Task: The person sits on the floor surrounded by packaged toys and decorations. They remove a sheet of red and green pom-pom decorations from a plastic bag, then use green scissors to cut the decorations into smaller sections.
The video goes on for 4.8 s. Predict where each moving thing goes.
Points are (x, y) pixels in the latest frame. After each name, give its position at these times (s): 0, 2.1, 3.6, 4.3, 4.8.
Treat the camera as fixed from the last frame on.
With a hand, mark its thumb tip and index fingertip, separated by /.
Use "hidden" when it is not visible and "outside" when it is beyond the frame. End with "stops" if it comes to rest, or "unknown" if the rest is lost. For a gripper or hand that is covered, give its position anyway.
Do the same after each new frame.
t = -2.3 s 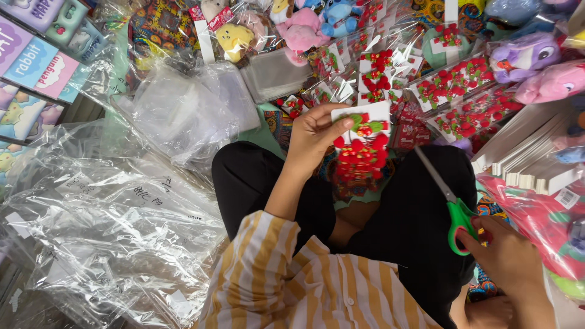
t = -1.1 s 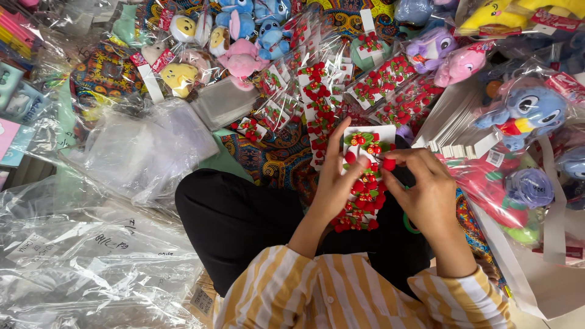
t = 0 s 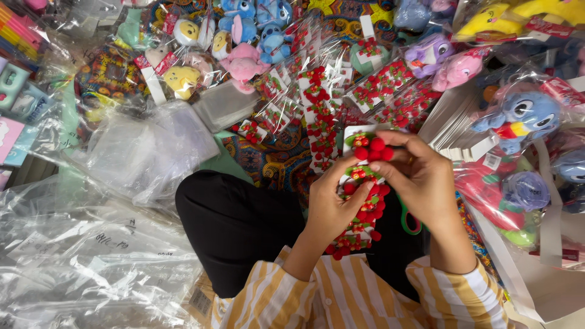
green-handled scissors: (409, 216) (426, 244) (419, 237) (428, 239) (425, 243)
long white card of red pom-pom decorations: (362, 190) (330, 198) (333, 200) (329, 207) (324, 226)
left hand: (370, 181)/(362, 157) (352, 181)/(381, 163) (359, 193)/(388, 177) (365, 201)/(390, 172) (363, 213)/(389, 177)
right hand: (369, 163)/(378, 139) (436, 280)/(422, 274) (467, 294)/(426, 270) (451, 283)/(433, 271) (464, 290)/(441, 282)

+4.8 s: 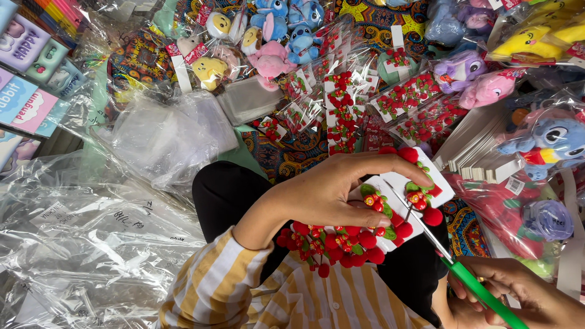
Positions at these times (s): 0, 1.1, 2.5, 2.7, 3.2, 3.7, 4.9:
green-handled scissors: (448, 260) (440, 232) (405, 88) (378, 112) (369, 114) (408, 97) (419, 220)
long white card of red pom-pom decorations: (352, 228) (282, 168) (324, 158) (326, 160) (323, 174) (331, 176) (317, 201)
small card section with red pom-poms: (422, 183) (291, 115) (269, 133) stops
left hand: (394, 220)/(426, 187) (287, 133)/(289, 106) (315, 151)/(301, 136) (321, 154)/(316, 137) (328, 155)/(315, 158) (340, 165)/(340, 154) (344, 186)/(369, 159)
right hand: (484, 312)/(456, 301) (461, 268)/(449, 251) (368, 120)/(369, 116) (351, 143)/(356, 131) (350, 151)/(359, 140) (371, 146)/(365, 134) (461, 264)/(430, 256)

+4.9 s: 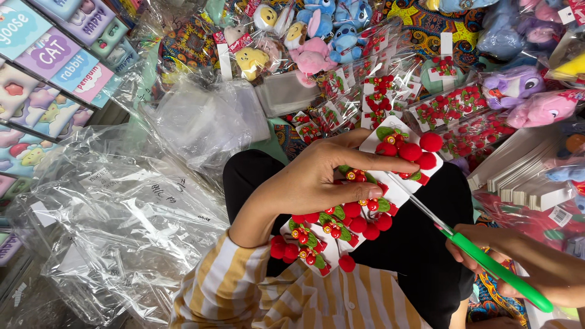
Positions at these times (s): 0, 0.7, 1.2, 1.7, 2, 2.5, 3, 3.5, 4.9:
green-handled scissors: (452, 235) (450, 233) (450, 233) (448, 236) (448, 237) (449, 238) (443, 238) (422, 226) hidden
long white card of red pom-pom decorations: (355, 199) (356, 203) (358, 202) (358, 201) (358, 202) (346, 225) (344, 227) (318, 189) (396, 200)
small card section with red pom-poms: hidden hidden hidden hidden hidden (409, 159) (405, 166) (355, 129) hidden
left hand: (384, 188)/(415, 164) (385, 198)/(417, 169) (386, 195)/(417, 166) (387, 196)/(420, 162) (390, 196)/(421, 158) (391, 200)/(422, 167) (390, 207)/(420, 170) (343, 160)/(353, 124) (400, 175)/(397, 138)
right hand: (495, 287)/(458, 274) (496, 290)/(465, 277) (491, 293)/(468, 277) (482, 289)/(471, 281) (475, 277)/(467, 280) (474, 282)/(476, 285) (464, 279)/(468, 285) (449, 257)/(463, 267) (412, 191)/(420, 166)

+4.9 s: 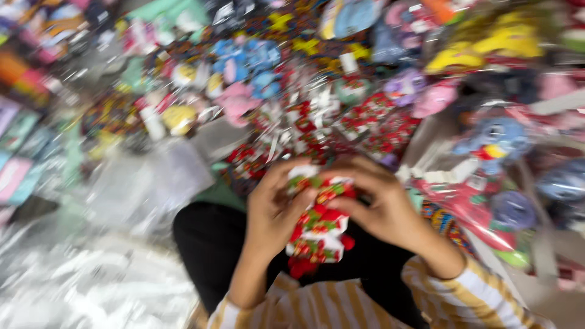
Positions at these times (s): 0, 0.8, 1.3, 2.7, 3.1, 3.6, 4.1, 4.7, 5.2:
green-handled scissors: hidden (353, 202) (353, 202) (353, 202) (353, 202) (353, 202) (353, 202) (399, 213) (409, 242)
long white card of red pom-pom decorations: (318, 218) (309, 189) (303, 195) (296, 192) (296, 191) (309, 201) (311, 205) (299, 199) (289, 196)
left hand: (317, 194)/(305, 162) (310, 193)/(296, 189) (309, 196)/(294, 191) (290, 195)/(296, 182) (290, 195)/(298, 188) (304, 201)/(312, 195) (299, 198)/(309, 173) (301, 197)/(303, 168) (296, 194)/(298, 167)
right hand: (326, 206)/(328, 182) (325, 191)/(331, 170) (320, 191)/(323, 178) (314, 197)/(323, 176) (315, 208)/(321, 174) (311, 178)/(318, 169) (337, 172)/(336, 162) (410, 236)/(417, 226) (426, 259)/(417, 278)

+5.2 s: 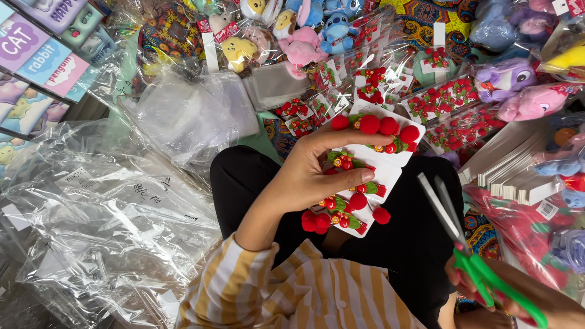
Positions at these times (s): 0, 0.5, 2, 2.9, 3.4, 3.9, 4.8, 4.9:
green-handled scissors: (462, 251) (459, 251) (457, 251) (445, 247) (452, 222) (447, 249) stops
long white card of red pom-pom decorations: (366, 172) (376, 198) (375, 202) (360, 227) (302, 151) (337, 136) (420, 173) (419, 172)
small card section with red pom-poms: hidden hidden hidden (412, 176) (298, 112) (290, 118) stops
left hand: (374, 172)/(389, 143) (397, 205)/(422, 178) (395, 209)/(427, 187) (393, 220)/(421, 188) (307, 129)/(299, 115) (339, 123)/(335, 111) (392, 176)/(391, 161) (391, 171)/(387, 158)
right hand: (483, 276)/(456, 288) (503, 308)/(462, 289) (480, 295)/(468, 280) (471, 287)/(459, 288) (463, 256)/(481, 264) (452, 244)/(462, 244) (430, 172)/(448, 161) (428, 170)/(445, 161)

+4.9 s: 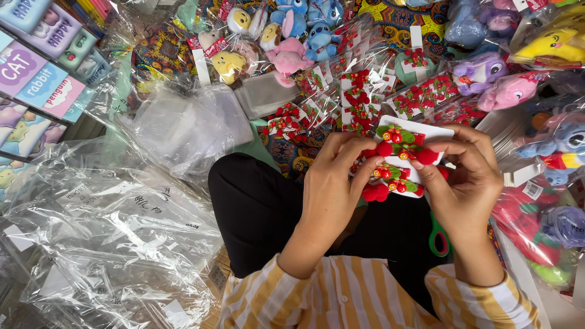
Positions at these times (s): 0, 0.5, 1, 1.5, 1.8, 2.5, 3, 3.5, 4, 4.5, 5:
green-handled scissors: (438, 230) (438, 230) (438, 230) (438, 230) (438, 230) (438, 230) (438, 230) (438, 230) (438, 230) (446, 210) (455, 241)
long white card of red pom-pom decorations: (405, 158) (395, 159) (381, 161) (390, 164) (394, 163) (384, 151) (393, 164) (395, 159) (378, 151) (387, 152) (387, 158)
left hand: (379, 158)/(375, 147) (393, 163)/(376, 150) (376, 157)/(358, 164) (387, 171)/(385, 164) (382, 169)/(393, 160) (368, 153)/(386, 129) (372, 161)/(389, 142) (380, 157)/(402, 145) (364, 152)/(384, 132) (374, 152)/(395, 134) (384, 176)/(403, 147)
right hand: (414, 157)/(428, 147) (409, 157)/(417, 144) (397, 171)/(407, 144) (404, 163)/(411, 146) (402, 154)/(428, 141) (410, 147)/(401, 123) (438, 184)/(440, 171) (408, 144)/(406, 136) (449, 227)/(457, 222) (459, 243)/(456, 249) (474, 263)/(454, 271)

